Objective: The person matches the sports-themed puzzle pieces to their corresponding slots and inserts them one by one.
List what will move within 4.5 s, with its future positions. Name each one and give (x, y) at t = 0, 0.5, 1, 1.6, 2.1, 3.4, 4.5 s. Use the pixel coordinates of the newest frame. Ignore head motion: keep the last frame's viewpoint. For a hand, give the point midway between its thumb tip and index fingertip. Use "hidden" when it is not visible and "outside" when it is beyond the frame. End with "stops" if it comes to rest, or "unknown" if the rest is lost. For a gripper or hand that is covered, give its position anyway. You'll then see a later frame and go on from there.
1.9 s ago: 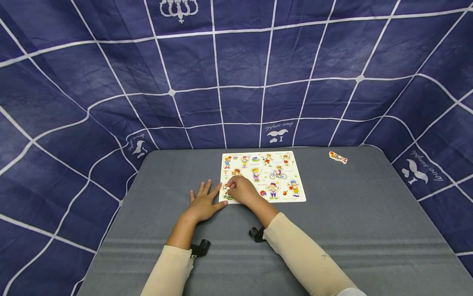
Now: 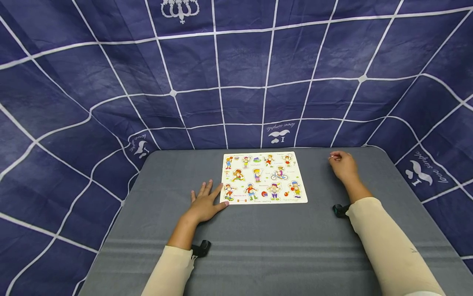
slim standing child puzzle piece: (340, 158) (339, 157) (337, 157) (332, 158) (312, 154) (241, 153) hidden
right hand: (332, 157) (343, 158) (342, 159) (334, 158) (313, 154) (239, 157) unknown

